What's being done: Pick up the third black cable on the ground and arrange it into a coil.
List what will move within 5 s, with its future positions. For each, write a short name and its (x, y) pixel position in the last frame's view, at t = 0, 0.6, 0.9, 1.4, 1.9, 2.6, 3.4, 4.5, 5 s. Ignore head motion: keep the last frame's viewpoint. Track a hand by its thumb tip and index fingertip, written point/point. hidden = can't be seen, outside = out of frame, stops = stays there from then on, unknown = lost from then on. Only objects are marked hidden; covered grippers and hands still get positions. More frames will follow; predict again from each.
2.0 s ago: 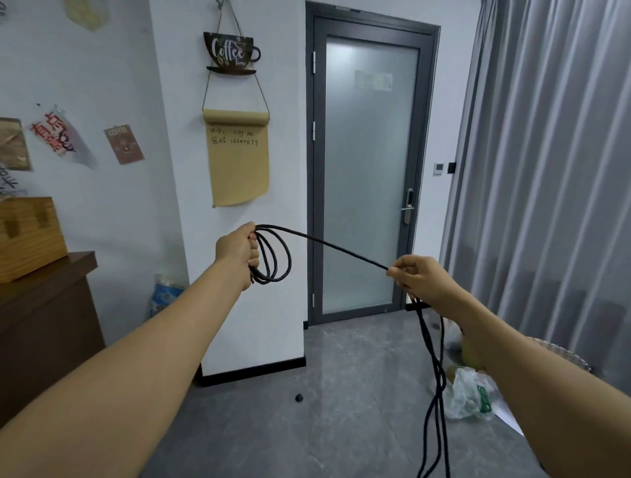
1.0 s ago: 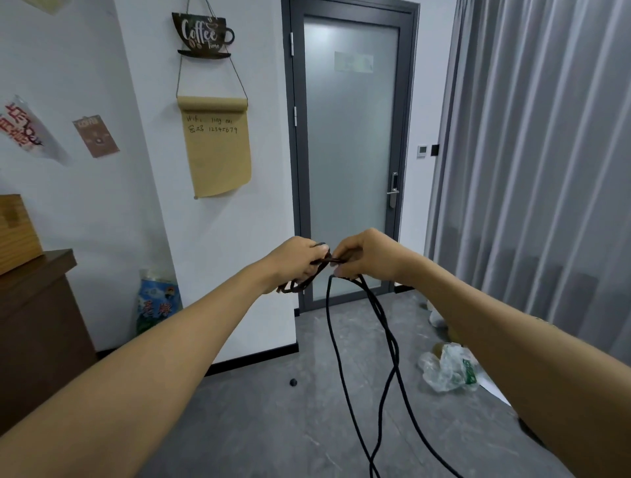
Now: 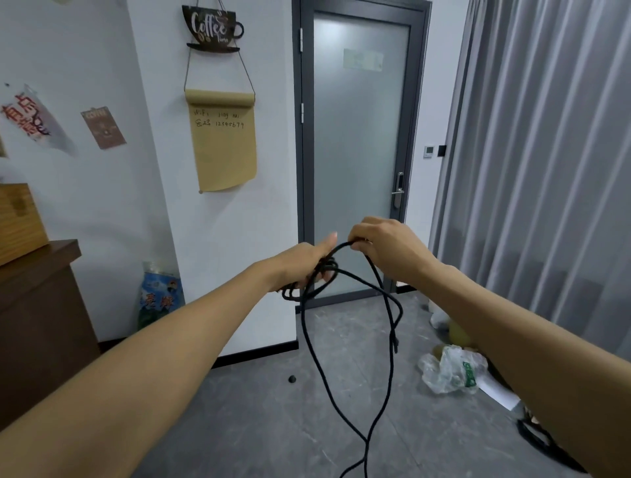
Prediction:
long black cable: (330, 268) (337, 274) (362, 277) (371, 284) (348, 265) (339, 260) (247, 238) (293, 290) (221, 266)
left hand: (341, 232)/(325, 277) (336, 224)/(336, 262) (313, 244)/(321, 263) (376, 248)/(367, 262) (342, 229)/(334, 247) (327, 220)/(317, 245) (235, 206)/(234, 232) (318, 258)/(300, 268) (221, 238)/(215, 245)
right hand: (352, 236)/(347, 238) (338, 266)/(343, 265) (366, 249)/(377, 263) (366, 251)/(378, 263) (361, 241)/(354, 253) (348, 229)/(338, 244) (347, 253)/(347, 263) (320, 251)/(332, 260) (360, 256)/(361, 263)

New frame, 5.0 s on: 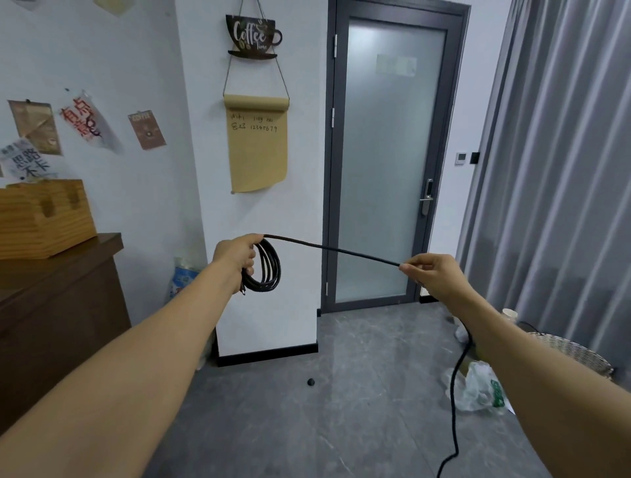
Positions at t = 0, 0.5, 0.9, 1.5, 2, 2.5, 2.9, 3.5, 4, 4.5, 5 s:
long black cable: (262, 265) (306, 246) (339, 273) (300, 274) (268, 254) (327, 276) (350, 272) (318, 272) (266, 258) (308, 273) (328, 280)
left hand: (263, 238)/(258, 245) (311, 221)/(309, 240) (344, 233)/(343, 255) (308, 239)/(291, 251) (268, 222)/(262, 242) (329, 232)/(329, 258) (332, 221)/(340, 252) (314, 228)/(301, 252) (256, 228)/(252, 246) (311, 223)/(313, 256) (326, 226)/(319, 258)
right hand: (399, 263)/(400, 270) (342, 263)/(343, 269) (336, 244)/(335, 250) (385, 249)/(392, 265) (380, 258)/(375, 261) (320, 248)/(313, 248) (337, 227)/(336, 237) (350, 244)/(365, 261) (375, 253)/(373, 260) (304, 246)/(306, 253) (334, 268)/(345, 258)

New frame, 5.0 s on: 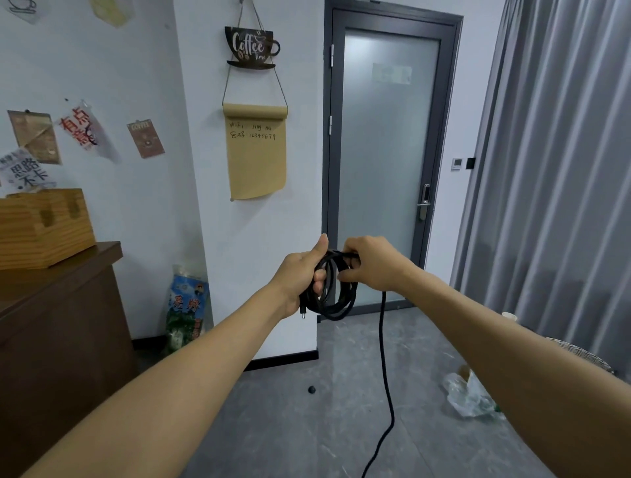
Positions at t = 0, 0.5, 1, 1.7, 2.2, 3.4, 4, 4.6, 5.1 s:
long black cable: (331, 287) (326, 288) (326, 291) (326, 282) (257, 260) (330, 292) (298, 284) (253, 260) (317, 280)
left hand: (329, 233)/(323, 265) (338, 268)/(333, 272) (338, 261)/(337, 273) (330, 239)/(311, 260) (246, 225)/(237, 245) (331, 241)/(326, 269) (302, 257)/(294, 265) (248, 237)/(246, 251) (314, 247)/(316, 263)
right hand: (337, 274)/(348, 265) (338, 263)/(337, 262) (340, 269)/(349, 277) (334, 258)/(338, 266) (383, 260)/(382, 263) (320, 256)/(332, 259) (353, 253)/(357, 264) (352, 258)/(350, 268) (306, 249)/(308, 259)

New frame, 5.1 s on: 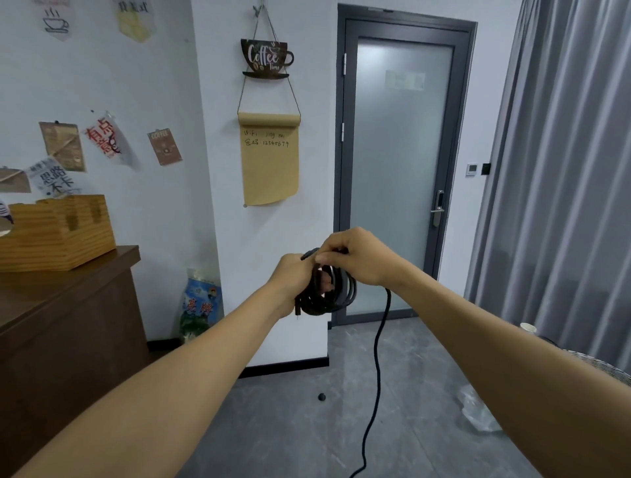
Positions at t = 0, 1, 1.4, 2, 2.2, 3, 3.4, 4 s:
long black cable: (327, 286) (289, 285) (256, 275) (307, 290) (334, 299) (332, 277) (340, 274) (361, 292)
left hand: (325, 253)/(326, 269) (294, 260)/(284, 266) (260, 248)/(250, 264) (323, 260)/(307, 277) (337, 251)/(333, 280) (320, 267)/(311, 265) (329, 267)/(312, 272) (365, 274)/(359, 285)
right hand: (317, 255)/(319, 265) (371, 261)/(373, 273) (381, 265)/(379, 273) (312, 281)/(321, 281) (318, 281)/(334, 266) (342, 273)/(350, 279) (347, 254)/(356, 277) (373, 277)/(381, 288)

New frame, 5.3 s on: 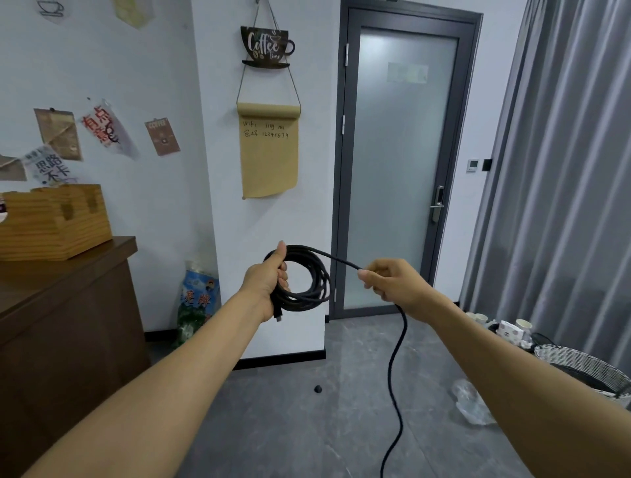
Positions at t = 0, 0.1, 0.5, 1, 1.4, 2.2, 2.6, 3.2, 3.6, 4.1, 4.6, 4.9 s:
long black cable: (300, 279) (289, 279) (246, 271) (304, 276) (346, 293) (246, 281) (283, 263) (348, 298) (318, 295) (267, 281) (333, 299) (349, 298)
left hand: (288, 239)/(283, 266) (272, 239)/(269, 266) (227, 238)/(234, 266) (314, 242)/(297, 269) (334, 239)/(335, 276) (248, 251)/(236, 271) (288, 232)/(273, 254) (333, 239)/(330, 282) (322, 268)/(307, 277) (264, 249)/(254, 272) (324, 246)/(325, 284) (351, 250)/(339, 280)
right hand: (356, 268)/(359, 281) (364, 274)/(366, 284) (374, 276)/(374, 282) (309, 268)/(312, 272) (323, 268)/(351, 264) (375, 273)/(379, 281) (314, 276)/(323, 279) (320, 273)/(350, 266) (350, 271)/(360, 278) (376, 276)/(373, 281) (317, 275)/(322, 275) (333, 270)/(352, 263)

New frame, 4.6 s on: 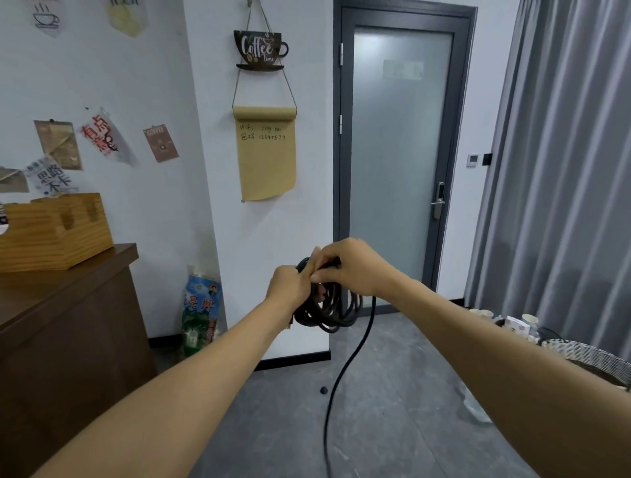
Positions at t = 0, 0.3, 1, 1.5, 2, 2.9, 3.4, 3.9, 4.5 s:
long black cable: (328, 301) (344, 299) (253, 285) (288, 287) (336, 303) (280, 283) (303, 285) (327, 280) (332, 287)
left hand: (318, 247)/(321, 285) (344, 250)/(334, 281) (250, 255)/(241, 275) (301, 259)/(276, 277) (349, 276)/(327, 288) (276, 245)/(260, 269) (301, 254)/(288, 270) (325, 270)/(299, 272) (341, 253)/(317, 260)
right hand: (311, 276)/(316, 277) (328, 271)/(347, 264) (404, 263)/(400, 265) (302, 297)/(299, 297) (320, 268)/(326, 276) (373, 264)/(372, 272) (339, 262)/(342, 273) (332, 277)/(334, 267) (343, 273)/(346, 273)

